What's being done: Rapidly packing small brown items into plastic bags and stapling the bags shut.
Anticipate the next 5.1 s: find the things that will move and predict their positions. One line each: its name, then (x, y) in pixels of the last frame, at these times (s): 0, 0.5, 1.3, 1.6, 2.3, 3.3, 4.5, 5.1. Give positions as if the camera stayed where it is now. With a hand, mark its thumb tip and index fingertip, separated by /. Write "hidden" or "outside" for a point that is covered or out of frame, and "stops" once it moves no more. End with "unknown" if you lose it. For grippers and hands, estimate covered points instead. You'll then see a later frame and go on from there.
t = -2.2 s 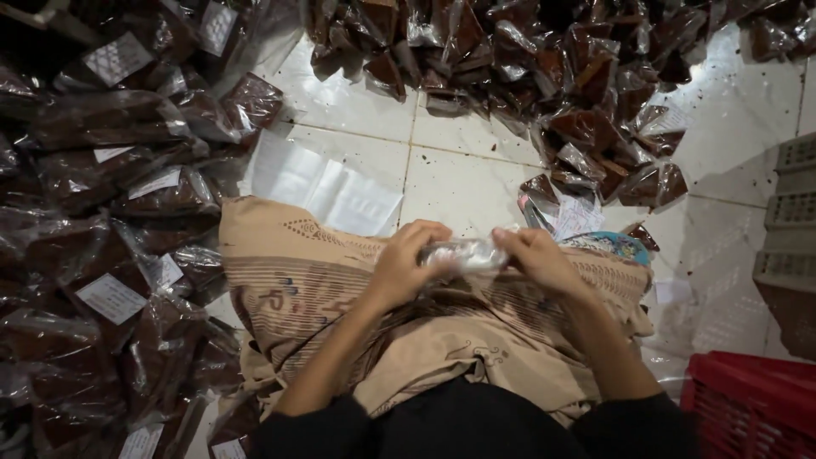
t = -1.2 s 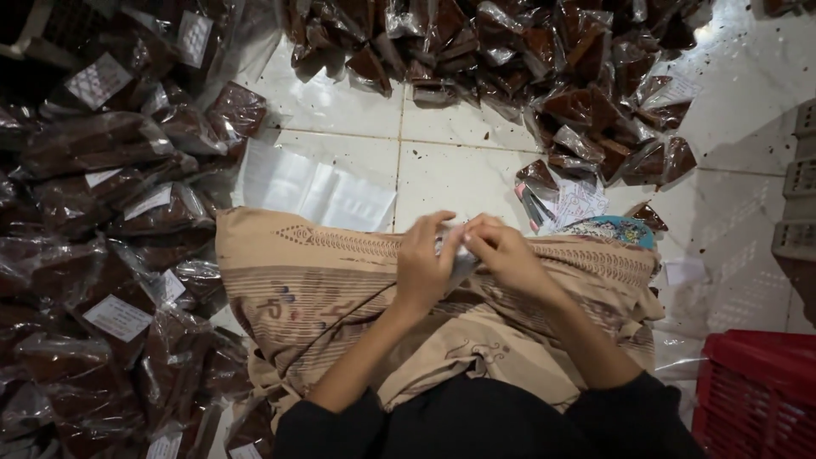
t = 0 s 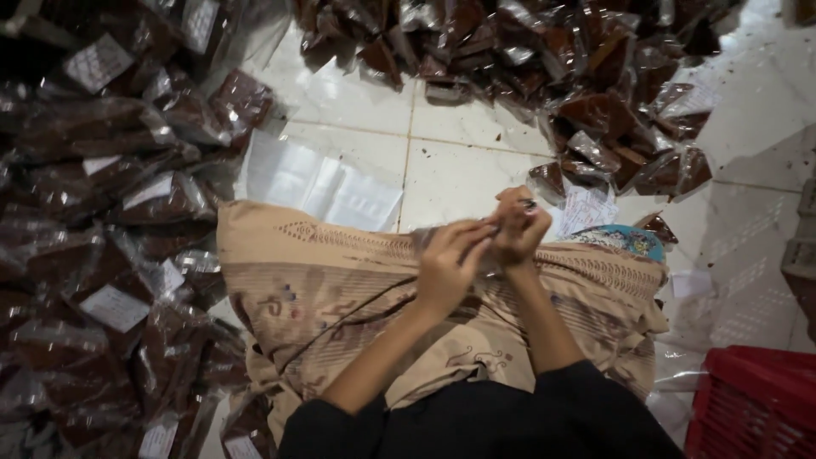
clear plastic bag of brown pieces: (456, 247) (51, 179) hidden hidden hidden hidden hidden hidden
pink and black stapler: (525, 208) (516, 188) hidden hidden (539, 217) stops
wrapped brown triangular piece: hidden hidden hidden hidden hidden (410, 165) (453, 187) (414, 220)
left hand: (490, 240)/(489, 230) (360, 223)/(350, 188) (397, 209)/(377, 178) (387, 204)/(375, 199) (398, 229)/(386, 213) (401, 219)/(389, 212) (396, 201)/(383, 192) (387, 213)/(391, 202)
right hand: (518, 198)/(498, 215) (504, 189)/(521, 193) outside (440, 67)/(452, 33) (398, 175)/(398, 178) (420, 177)/(399, 138) (443, 209)/(459, 160) (420, 238)/(402, 207)

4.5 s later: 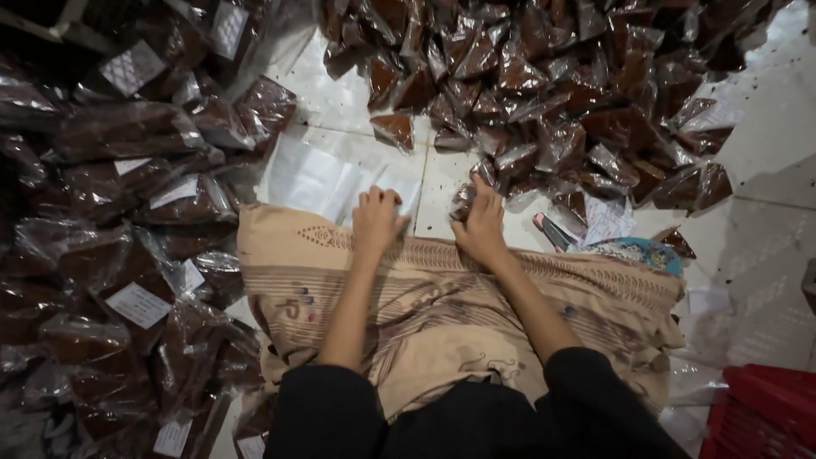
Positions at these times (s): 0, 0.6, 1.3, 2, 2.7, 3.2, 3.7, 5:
clear plastic packing bag: (383, 189) (380, 190) (376, 188) (376, 178) (389, 187) (389, 186) (392, 187) (407, 179)
wrapped brown triangular piece: (467, 199) (428, 232) (406, 199) (417, 203) (420, 208) (416, 203) (407, 200) hidden
wrapped brown triangular piece: (393, 130) (393, 130) (393, 130) (445, 169) (449, 214) (450, 223) (430, 217) hidden
left hand: (408, 212)/(396, 203) (400, 225)/(404, 215) (433, 217)/(425, 217) (420, 164)/(426, 173) (451, 224)/(435, 192) (439, 219)/(427, 190) (442, 235)/(423, 192) (443, 185)/(445, 164)
right hand: (456, 221)/(473, 172) (433, 251)/(416, 219) (445, 200)/(444, 213) (467, 165)/(469, 153) (437, 230)/(454, 205) (443, 242)/(455, 210) (449, 226)/(440, 194) (485, 155)/(496, 126)

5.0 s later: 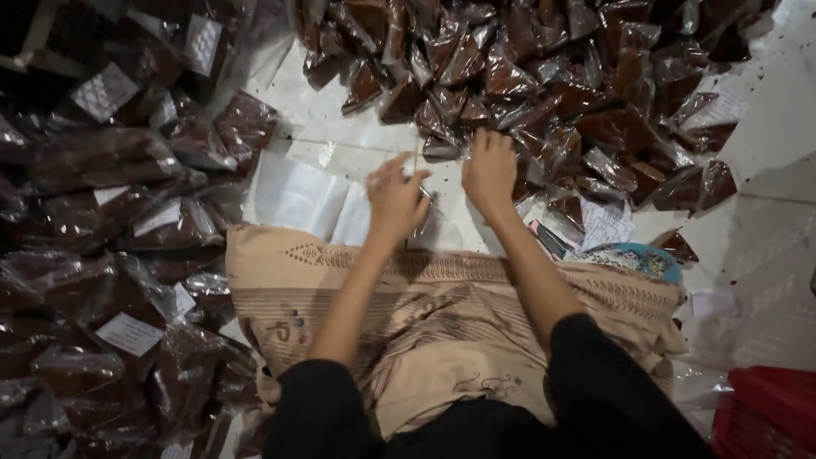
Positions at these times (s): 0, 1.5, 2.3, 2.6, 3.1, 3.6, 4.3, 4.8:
wrapped brown triangular piece: hidden (380, 189) (380, 184) (385, 173) stops
wrapped brown triangular piece: hidden hidden hidden (536, 203) (511, 199) (472, 211) (477, 231) (468, 258)
left hand: (428, 195)/(429, 174) (431, 243)/(430, 238) (425, 212)/(418, 196) (429, 209)/(428, 185) (479, 155)/(464, 150) (460, 256)/(432, 207) (434, 247)/(424, 210) (449, 255)/(431, 209)
right hand: (470, 162)/(479, 132) (429, 222)/(426, 216) (434, 238)/(432, 223) (538, 179)/(539, 182) (509, 209)/(504, 185) (466, 226)/(469, 198) (447, 272)/(438, 231) (471, 270)/(470, 242)

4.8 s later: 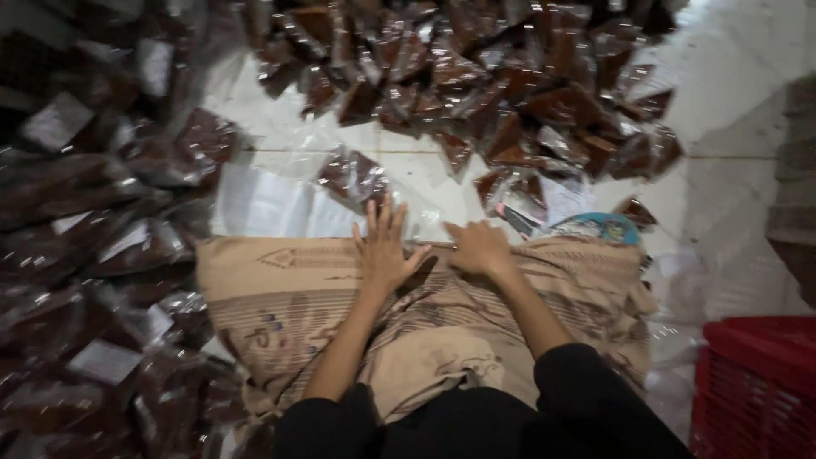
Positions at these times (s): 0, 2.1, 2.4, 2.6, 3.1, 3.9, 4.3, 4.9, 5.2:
clear plastic packing bag: (361, 186) (373, 187) (373, 187) (373, 187) (373, 187) (375, 188) (375, 180) (380, 189) (385, 186)
white paper label: hidden hidden hidden hidden (566, 202) (461, 246) (439, 231) (406, 199) (401, 191)
right hand: (452, 258)/(449, 232) (567, 207)/(571, 199) (570, 202)/(568, 203) (570, 200)/(566, 200) (577, 194)/(574, 194) (482, 242)/(480, 236) (455, 232)/(458, 226) (421, 209)/(426, 207) (418, 212)/(427, 215)

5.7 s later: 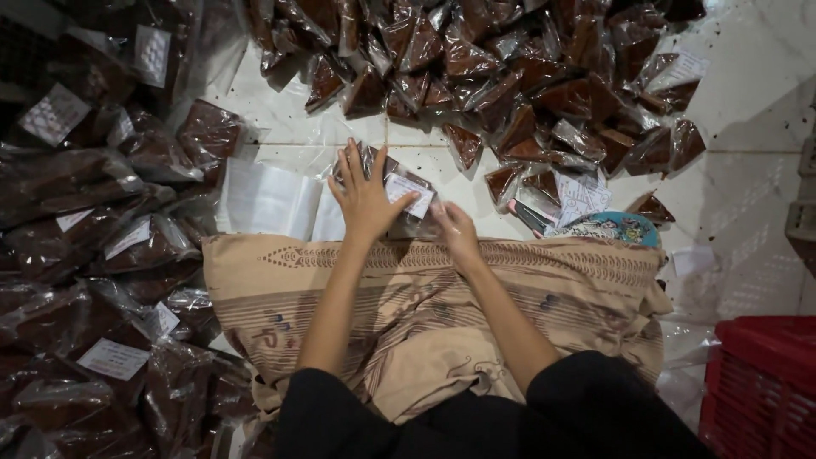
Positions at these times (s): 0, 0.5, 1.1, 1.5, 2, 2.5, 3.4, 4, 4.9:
clear plastic packing bag: (389, 187) (358, 167) (363, 176) (363, 176) (363, 176) (372, 182) (378, 204) (436, 272) (444, 293)
white paper label: (408, 195) (399, 193) (388, 190) (388, 190) (388, 190) (387, 194) (385, 211) hidden hidden
wrapped brown triangular piece: (463, 147) (464, 142) (458, 196) (482, 189) (465, 185) (432, 235) hidden hidden hidden
wrapped brown triangular piece: hidden hidden (422, 73) (433, 113) (429, 242) (423, 264) hidden hidden hidden
left hand: (421, 195)/(386, 148) (422, 171)/(414, 143) (423, 100)/(435, 76) (426, 113)/(409, 105) (460, 252)/(442, 225) (419, 236)/(416, 231) (451, 258)/(446, 252) (451, 276)/(448, 243) (428, 286)/(421, 291)
right hand: (430, 205)/(430, 205) (450, 155)/(469, 127) (451, 204)/(458, 185) (477, 190)/(475, 188) (452, 202)/(470, 165) (431, 248)/(425, 225) (433, 232)/(436, 218) (503, 213)/(492, 216) (473, 266)/(471, 278)

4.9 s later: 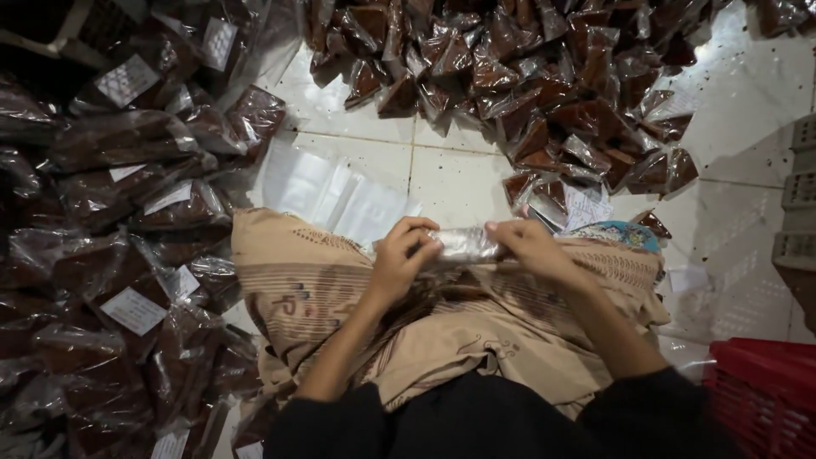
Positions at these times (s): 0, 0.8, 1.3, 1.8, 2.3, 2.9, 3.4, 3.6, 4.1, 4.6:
pink and black stapler: (541, 218) (541, 218) (529, 215) (522, 197) (503, 187) hidden hidden hidden hidden hidden
clear plastic packing bag: (462, 247) (463, 255) (474, 252) (474, 233) (459, 226) hidden hidden hidden hidden hidden
left hand: (446, 246)/(438, 254) (475, 251)/(466, 241) (483, 242)/(475, 225) (477, 228)/(471, 216) (496, 260)/(484, 201) (158, 337)/(157, 322) (409, 223)/(399, 198) (400, 215)/(386, 190) (413, 216)/(392, 213) (413, 223)/(390, 224)
right hand: (487, 236)/(483, 250) (467, 255)/(470, 246) (517, 213)/(536, 214) (537, 190)/(499, 208) (536, 177)/(496, 195) (544, 210)/(469, 194) unknown

